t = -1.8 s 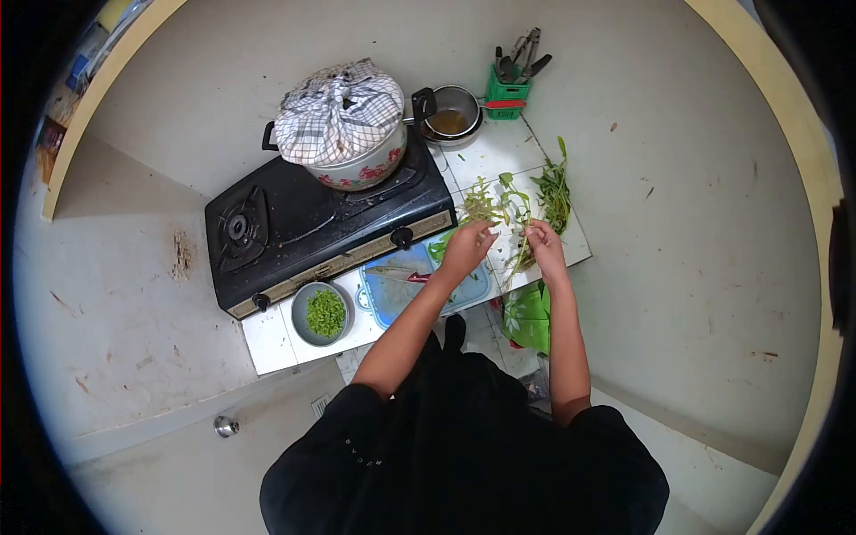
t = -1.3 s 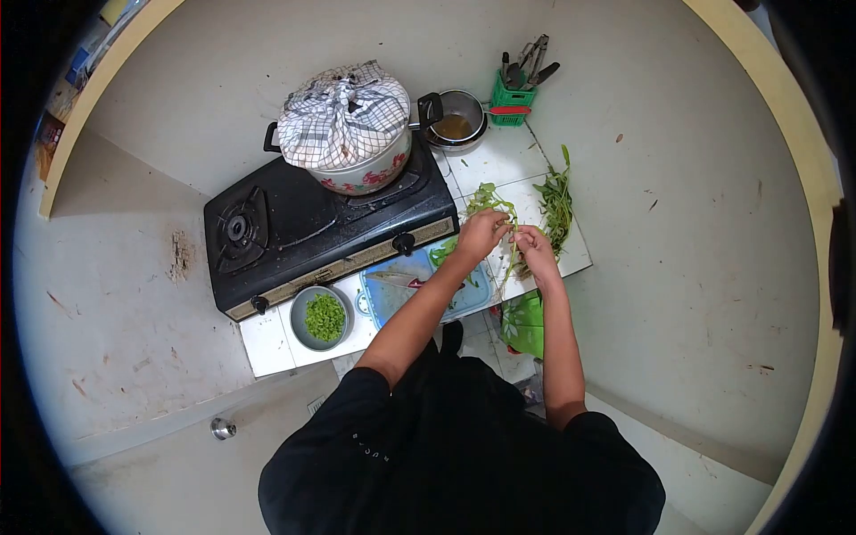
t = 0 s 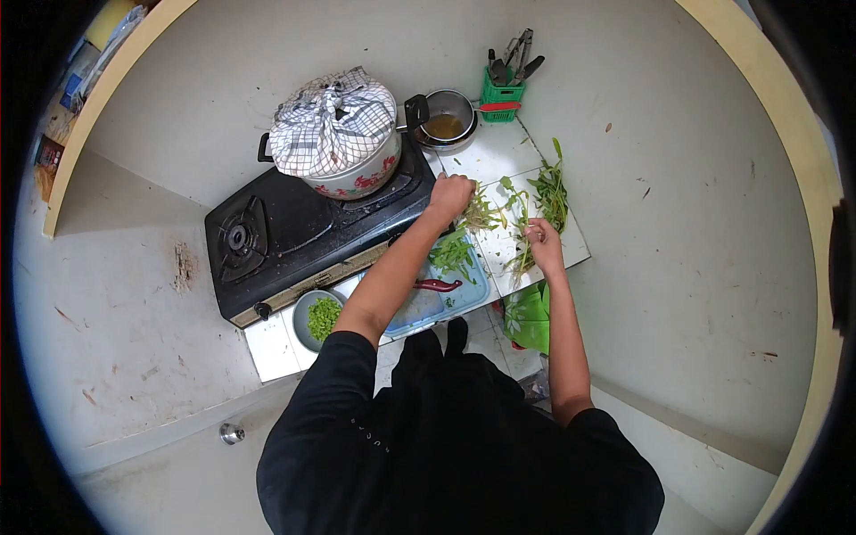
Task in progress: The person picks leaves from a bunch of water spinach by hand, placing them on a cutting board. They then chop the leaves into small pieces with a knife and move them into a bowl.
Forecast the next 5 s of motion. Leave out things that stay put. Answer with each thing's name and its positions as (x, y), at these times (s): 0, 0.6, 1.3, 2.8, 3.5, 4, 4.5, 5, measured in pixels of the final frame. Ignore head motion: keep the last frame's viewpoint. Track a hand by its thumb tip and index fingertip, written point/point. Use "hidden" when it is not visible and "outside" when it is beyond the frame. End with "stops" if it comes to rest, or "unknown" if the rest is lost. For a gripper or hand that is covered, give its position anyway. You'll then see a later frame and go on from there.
water spinach sprig: (515, 202) (503, 217) (508, 224) hidden hidden hidden hidden (462, 246)
left hand: (470, 195)/(468, 194) (482, 208)/(484, 194) (495, 214)/(512, 206) (512, 248)/(505, 249) (480, 235)/(478, 231) (477, 222)/(478, 215) (480, 224)/(485, 218) (457, 239)/(461, 233)
right hand: (525, 230)/(526, 223) (515, 239)/(515, 233) (520, 242)/(520, 234) (539, 234)/(542, 232) (544, 237)/(550, 235) (534, 249)/(557, 239) (479, 260)/(477, 247) (467, 252)/(468, 249)

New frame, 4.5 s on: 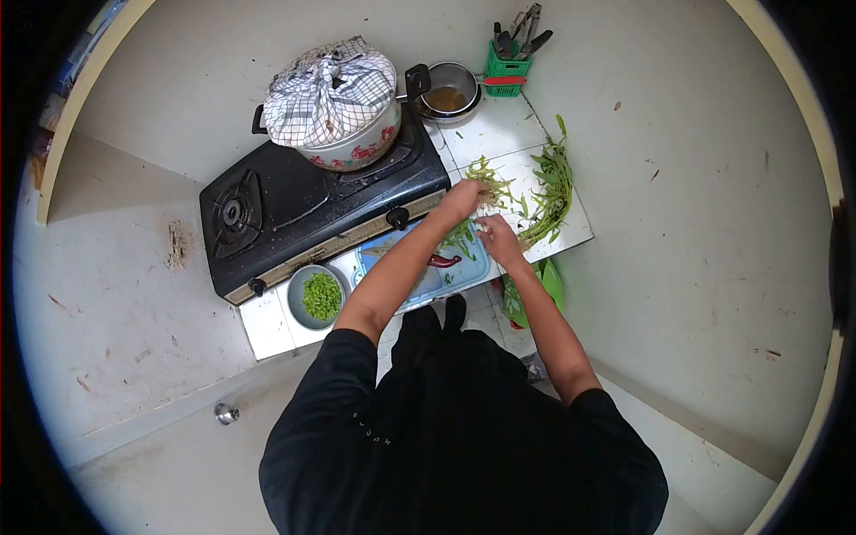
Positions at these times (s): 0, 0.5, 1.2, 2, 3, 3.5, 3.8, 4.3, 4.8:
water spinach sprig: hidden (462, 221) (453, 228) (458, 232) (457, 236) (462, 238) (449, 235) (440, 232) (441, 230)
left hand: (482, 198)/(487, 192) (457, 213)/(461, 208) (446, 228)/(444, 231) (452, 227)/(451, 233) (460, 227)/(459, 240) (464, 247)/(460, 250) (450, 241)/(446, 243) (436, 236)/(431, 237) (433, 233)/(427, 232)
right hand: (479, 236)/(477, 222) (467, 227)/(468, 225) (462, 234)/(463, 227) (466, 229)/(466, 227) (457, 239)/(459, 237) (461, 230)/(462, 231) (469, 222)/(472, 213) (455, 230)/(456, 226) (464, 220)/(463, 216)

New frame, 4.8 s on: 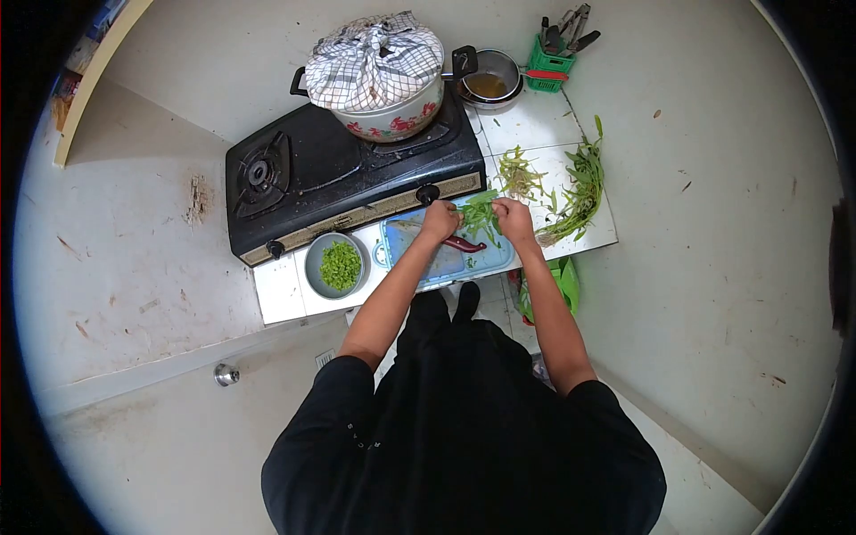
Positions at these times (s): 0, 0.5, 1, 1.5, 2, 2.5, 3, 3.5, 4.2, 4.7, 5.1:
water spinach sprig: (469, 213) (477, 214) (478, 218) (478, 219) (473, 219) (471, 220) (477, 220) (476, 221) (471, 226) (468, 235) (452, 232)
left hand: (461, 215)/(456, 214) (475, 215)/(471, 206) (475, 222)/(472, 212) (484, 228)/(476, 225) (471, 218)/(465, 228) (470, 218)/(464, 229) (474, 220)/(475, 231) (475, 214)/(478, 222) (472, 226)/(465, 240) (459, 240)/(458, 243) (450, 228)/(452, 232)
right hand: (495, 206)/(494, 202) (483, 218)/(477, 221) (481, 214)/(480, 226) (481, 212)/(481, 215) (489, 236)/(496, 232) (492, 236)/(492, 229) (481, 220)/(486, 209) (480, 220)/(485, 211) (477, 237)/(472, 222) (475, 236)/(476, 232) (457, 236)/(459, 234)

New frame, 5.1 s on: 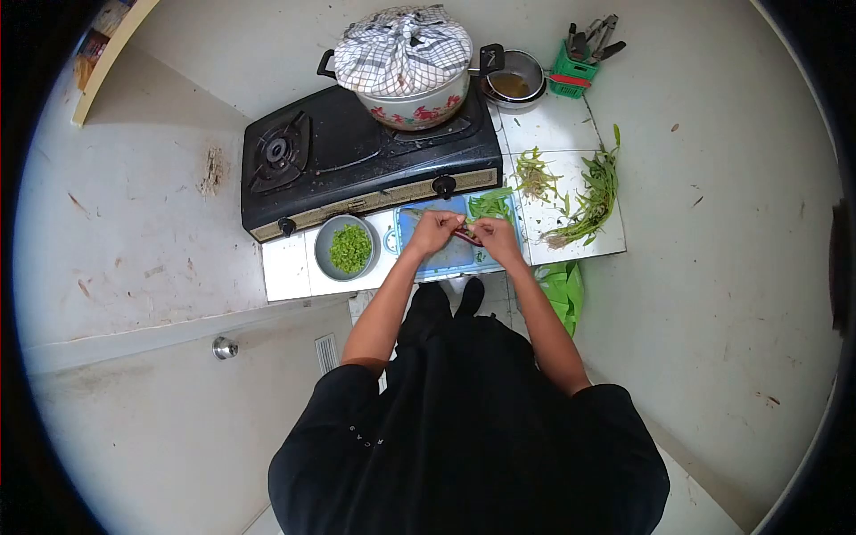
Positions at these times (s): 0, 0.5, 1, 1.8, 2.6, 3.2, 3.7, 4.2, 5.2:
knife with dark red handle: (457, 231) (457, 231) (449, 225) (451, 250) (447, 249) (446, 246) (443, 245) stops
water spinach sprig: (465, 225) (432, 225) (414, 241) (416, 229) stops
left hand: (463, 220)/(464, 225) (427, 215)/(437, 215) (415, 238)/(416, 234) (410, 239)/(414, 230) stops
right hand: (470, 228)/(472, 227) (442, 239)/(447, 235) (455, 241)/(460, 229) (449, 270)/(454, 264) (446, 265)/(450, 260) (443, 265)/(447, 260) (440, 264)/(446, 259) (438, 263)/(445, 259) (433, 266)/(438, 261)

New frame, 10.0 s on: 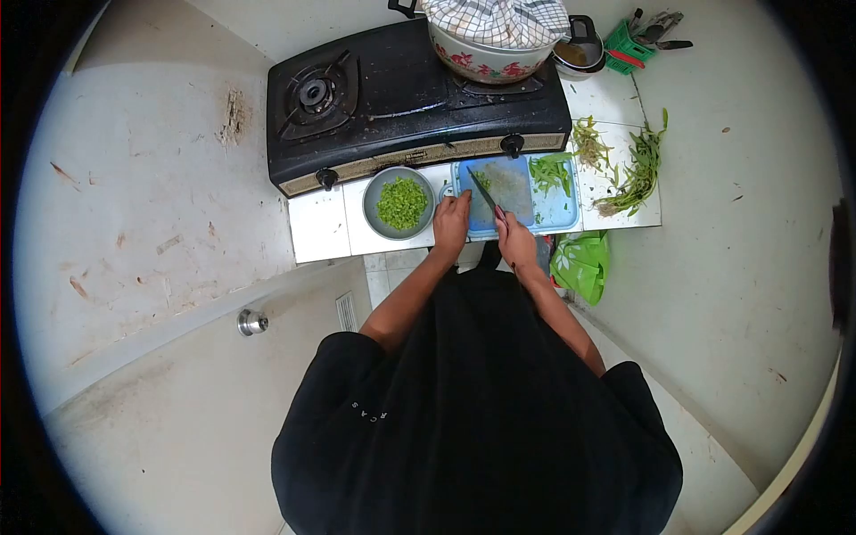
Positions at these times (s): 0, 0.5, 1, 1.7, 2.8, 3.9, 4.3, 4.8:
knife with dark red handle: (491, 202) (491, 214) (513, 205) (526, 208) (571, 191) stops
water spinach sprig: (471, 194) (469, 194) (472, 186) (475, 184) (490, 186) (520, 190) (516, 198) (507, 202)
left hand: (467, 205)/(468, 192) (470, 211)/(464, 189) (471, 191)/(472, 175) (475, 189)/(475, 180) (492, 194)/(492, 183) (527, 188)/(523, 194) (518, 189)/(520, 195) (507, 190)/(510, 194)
right hand: (499, 222)/(505, 219) (501, 236)/(506, 232) (517, 227)/(521, 223) (519, 224)/(520, 220) (540, 197)/(551, 191) (531, 206)/(535, 203) (527, 214)/(529, 209) (574, 183)/(574, 178)

